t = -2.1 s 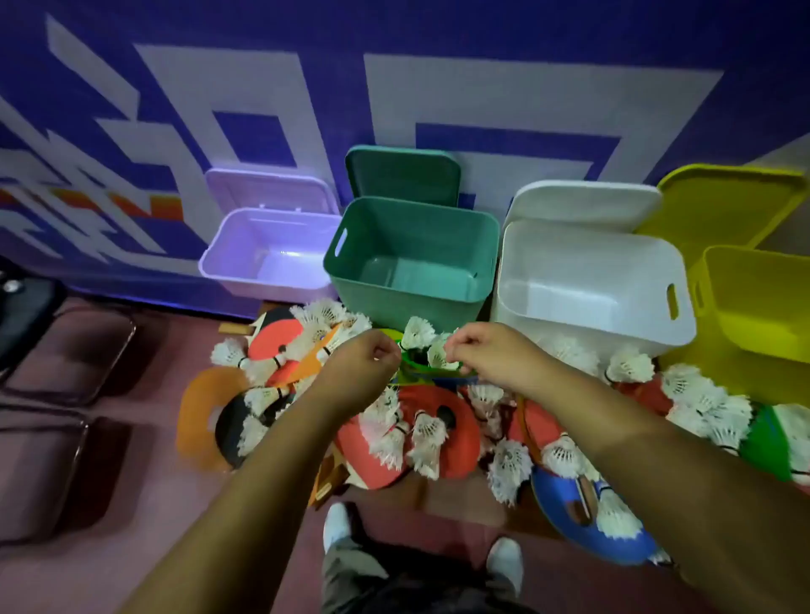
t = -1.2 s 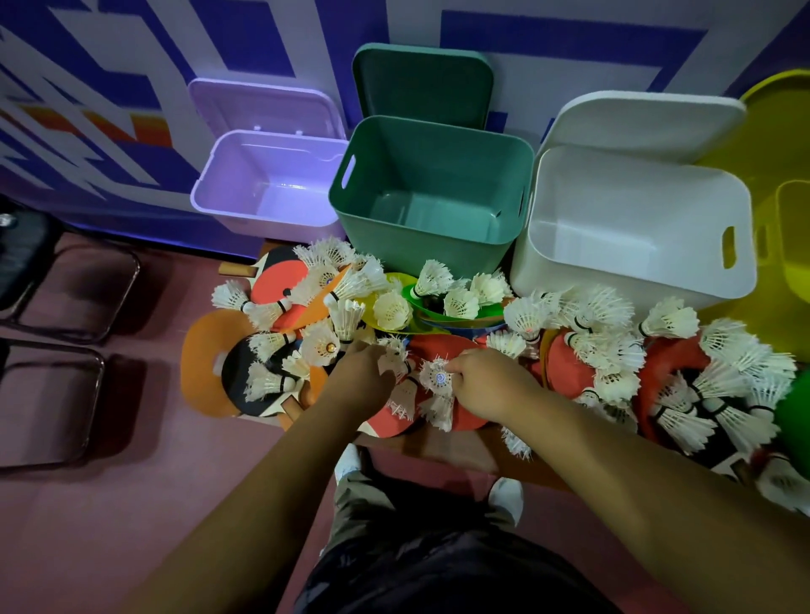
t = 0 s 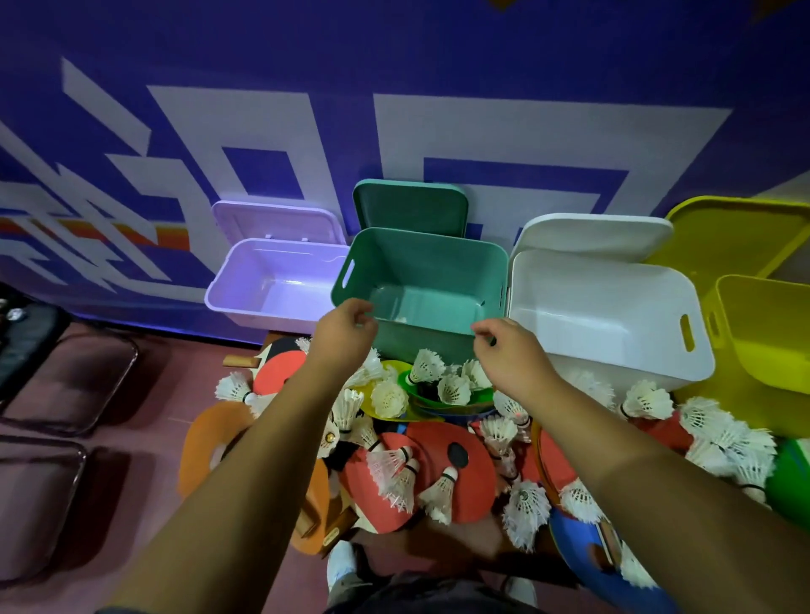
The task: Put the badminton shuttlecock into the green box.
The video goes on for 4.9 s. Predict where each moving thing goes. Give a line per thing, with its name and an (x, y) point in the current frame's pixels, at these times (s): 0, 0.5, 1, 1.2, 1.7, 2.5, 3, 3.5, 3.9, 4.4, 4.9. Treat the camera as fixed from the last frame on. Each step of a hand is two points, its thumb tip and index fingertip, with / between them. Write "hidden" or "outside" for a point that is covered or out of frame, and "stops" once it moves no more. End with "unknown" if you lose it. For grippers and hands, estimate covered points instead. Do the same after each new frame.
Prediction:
white shuttlecock: (421, 336) (416, 313) stops
white shuttlecock: (347, 408) (347, 408) (347, 399) (341, 384) (364, 319) (440, 308) stops
white shuttlecock: (389, 399) (389, 399) (386, 399) (386, 399) (395, 370) hidden hidden hidden hidden hidden hidden
white shuttlecock: (260, 482) (260, 482) (260, 482) (260, 482) (260, 482) (260, 482) (273, 484) (261, 477) (273, 479) (298, 379) (376, 278)
white shuttlecock: (363, 433) (363, 433) (363, 433) (363, 433) (363, 433) (363, 433) (363, 433) (354, 436) (344, 425) (365, 350) (456, 298)
left hand: (369, 319)/(371, 307) (323, 419)/(330, 396) (332, 414)/(331, 409) (329, 396)/(324, 399) (350, 325)/(345, 336) (323, 361)/(326, 358) (275, 483)/(275, 470) (260, 501)/(245, 484) (253, 477)/(254, 483) (264, 383)/(273, 388) (347, 274)/(347, 268)
right hand: (482, 340)/(472, 328) (414, 406)/(394, 393) (423, 412)/(401, 399) (421, 414)/(389, 399) (420, 381)/(406, 376) (424, 362)/(413, 368) (371, 442)/(350, 415) (374, 439)/(352, 413) (361, 431)/(361, 429) (374, 363)/(377, 367) (467, 300)/(464, 286)

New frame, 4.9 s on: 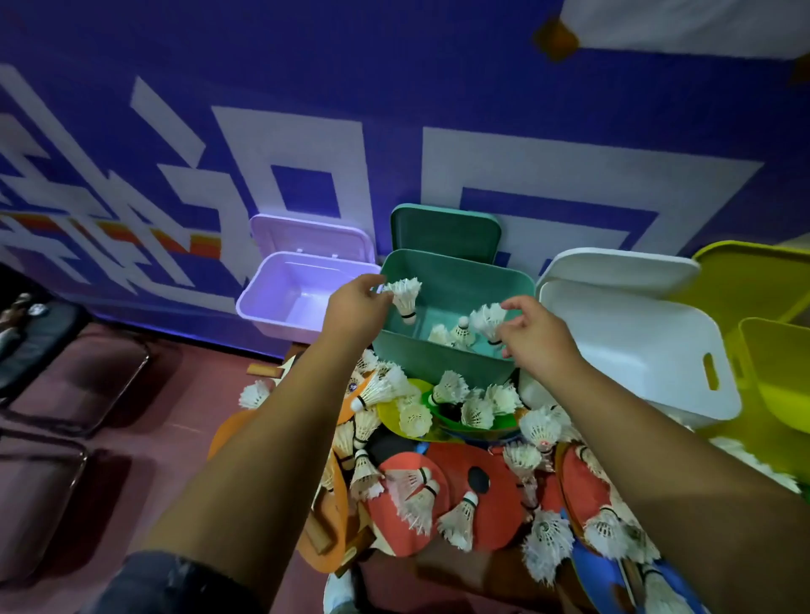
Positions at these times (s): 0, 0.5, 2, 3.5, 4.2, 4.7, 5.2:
white shuttlecock: (405, 297) (421, 321) stops
white shuttlecock: (489, 322) hidden (427, 335) hidden hidden hidden hidden
white shuttlecock: (256, 395) (256, 395) (269, 399) (400, 302) (401, 325) stops
white shuttlecock: hidden hidden (297, 417) (483, 331) (489, 342) stops
left hand: (389, 292)/(387, 286) (333, 354)/(341, 354) (237, 398)/(232, 386) (383, 288)/(381, 282) (347, 349)/(343, 341) (254, 412)/(254, 405) (210, 444)/(211, 438)
right hand: (503, 325)/(500, 310) (444, 355)/(434, 360) (285, 426)/(278, 422) (497, 331)/(503, 309) (454, 356)/(443, 356) (366, 394)/(353, 398) (312, 407)/(298, 415)

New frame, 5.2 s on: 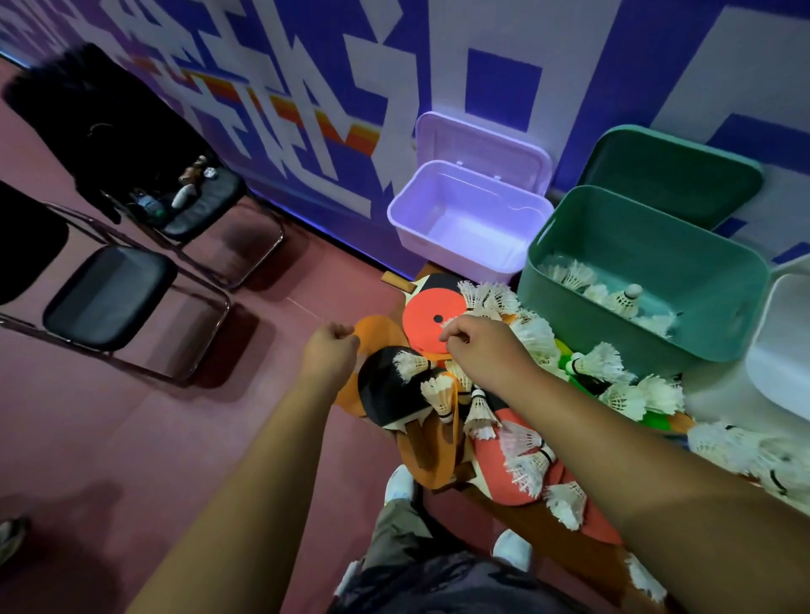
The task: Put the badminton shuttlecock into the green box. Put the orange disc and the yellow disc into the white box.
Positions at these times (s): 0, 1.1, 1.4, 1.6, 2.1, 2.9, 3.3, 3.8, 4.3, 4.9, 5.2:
orange disc: (370, 348) (363, 325) (356, 352) (364, 349) (379, 337) (365, 343) (404, 324) (428, 298) (544, 296) (663, 300) (725, 318)
orange disc: (435, 443) (433, 423) (445, 426) (452, 408) (470, 391) (456, 377) (472, 347) (508, 296) (546, 295) (664, 299) (726, 316)
left hand: (351, 340)/(352, 334) (330, 335)/(335, 346) (333, 374)/(340, 369) (337, 375)/(346, 368) (368, 352)/(366, 346) (336, 332)/(340, 332) (366, 314)/(368, 332) (395, 282)/(398, 301) (493, 254)/(498, 273) (619, 273)/(631, 285) (692, 306)/(711, 305)
right hand: (457, 338)/(441, 340) (436, 387)/(457, 386) (463, 422)/(466, 428) (471, 399)/(475, 405) (479, 353)/(496, 363) (478, 345)/(498, 360) (518, 331)/(539, 347) (579, 306)/(592, 329) (596, 313)/(601, 344) (756, 342)/(761, 338) outside

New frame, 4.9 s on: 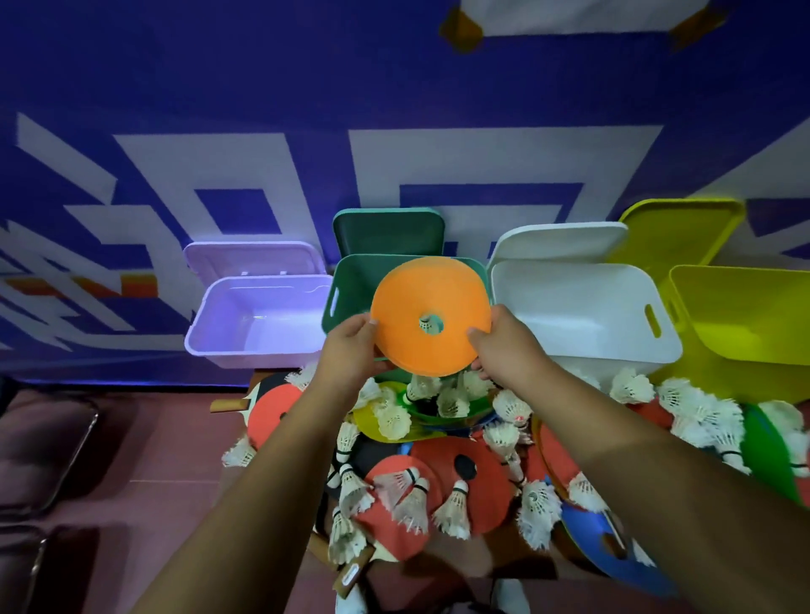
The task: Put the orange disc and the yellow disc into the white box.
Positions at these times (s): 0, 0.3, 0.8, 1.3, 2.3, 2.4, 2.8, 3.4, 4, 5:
orange disc: (432, 318) (464, 311) (519, 311) (548, 336) stops
orange disc: (432, 317) (464, 310) (519, 309) (548, 335) stops
red disc: (466, 481) (466, 481) (466, 481) (466, 481) (466, 481) (466, 481) (467, 480) (481, 442) (512, 395) (512, 371)
yellow disc: (383, 418) (383, 418) (383, 418) (383, 418) (383, 418) (383, 418) (383, 418) (384, 408) (421, 428) (430, 368)
left hand: (373, 320)/(387, 324) (428, 321)/(440, 314) (503, 325)/(495, 314) (514, 362)/(516, 355) (376, 469)/(387, 461) (377, 469)/(387, 461) (398, 449)/(403, 446) (428, 458)/(429, 432) (398, 442)/(410, 436) (436, 347)/(433, 355)
right hand: (474, 326)/(478, 321) (530, 321)/(531, 318) (615, 320)/(606, 314) (627, 345)/(613, 342) (479, 449)/(491, 436) (481, 453)/(490, 445) (494, 444)/(499, 455) (511, 408)/(514, 415) (562, 391)/(560, 400) (562, 355)/(552, 346)

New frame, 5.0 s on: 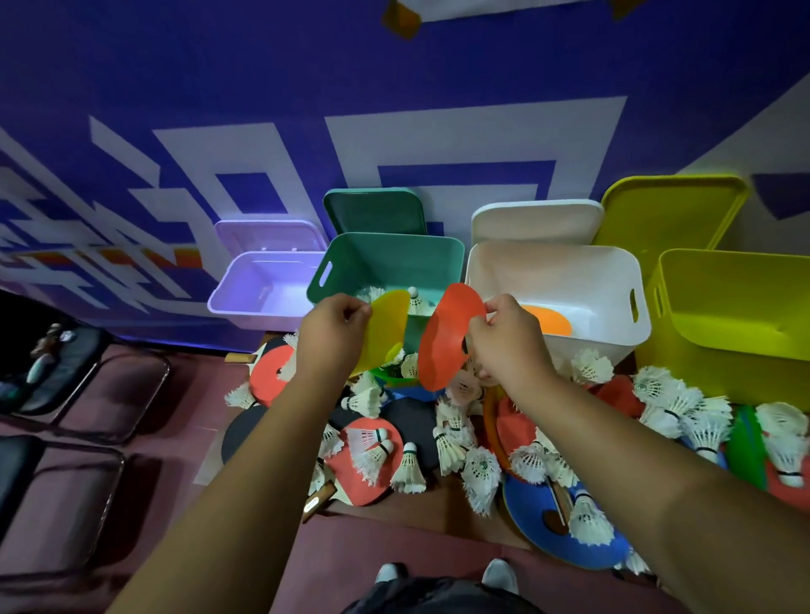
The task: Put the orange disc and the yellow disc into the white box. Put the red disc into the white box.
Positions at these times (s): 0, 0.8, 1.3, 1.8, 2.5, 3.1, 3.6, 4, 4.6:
red disc: (451, 337) (484, 310) (481, 326) (498, 328) (533, 330) (562, 325) stops
yellow disc: (382, 330) (445, 277) (455, 288) (498, 285) (524, 313) (519, 317) stops
left hand: (363, 304)/(364, 312) (420, 273)/(419, 274) (411, 296)/(417, 278) (452, 288)/(449, 265) (456, 307)/(464, 303) (419, 347)/(430, 348) (385, 361)/(394, 362) (451, 347)/(459, 353) (571, 405)/(582, 412)
right hand: (482, 320)/(480, 312) (494, 314)/(485, 297) (522, 278)/(501, 289) (542, 302)/(537, 288) (570, 309)/(560, 325) (517, 324)/(505, 327) (473, 338)/(458, 337) (534, 372)/(520, 370) (682, 462)/(662, 454)

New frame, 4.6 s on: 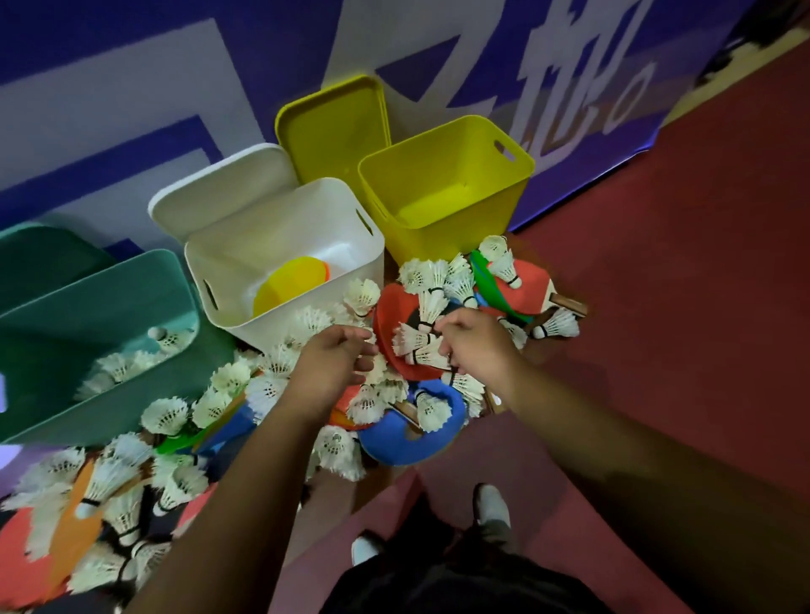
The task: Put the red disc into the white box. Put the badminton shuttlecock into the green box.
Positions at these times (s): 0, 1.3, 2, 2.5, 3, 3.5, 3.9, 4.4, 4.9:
red disc: (400, 323) (404, 324) (362, 272) (323, 242) (271, 281) stops
white shuttlecock: hidden hidden hidden hidden (269, 357) (266, 375) (245, 374) (55, 354) (16, 403)
white shuttlecock: hidden hidden hidden (311, 327) (311, 327) (303, 332) (277, 346) (124, 309) (133, 315)
left hand: (357, 342)/(368, 340) (377, 334)/(384, 352) (321, 295)/(341, 302) (252, 327)/(269, 322) (222, 357)/(235, 351) (281, 392)/(248, 379) (238, 388)/(236, 397) (51, 365)/(56, 368) outside/(0, 424)
right hand: (449, 326)/(436, 330) (470, 334)/(463, 343) (425, 285)/(417, 288) (367, 241)/(365, 247) (312, 277)/(309, 286) (318, 335)/(307, 328) (289, 336)/(290, 343) (139, 308)/(129, 313) (120, 303)/(120, 295)

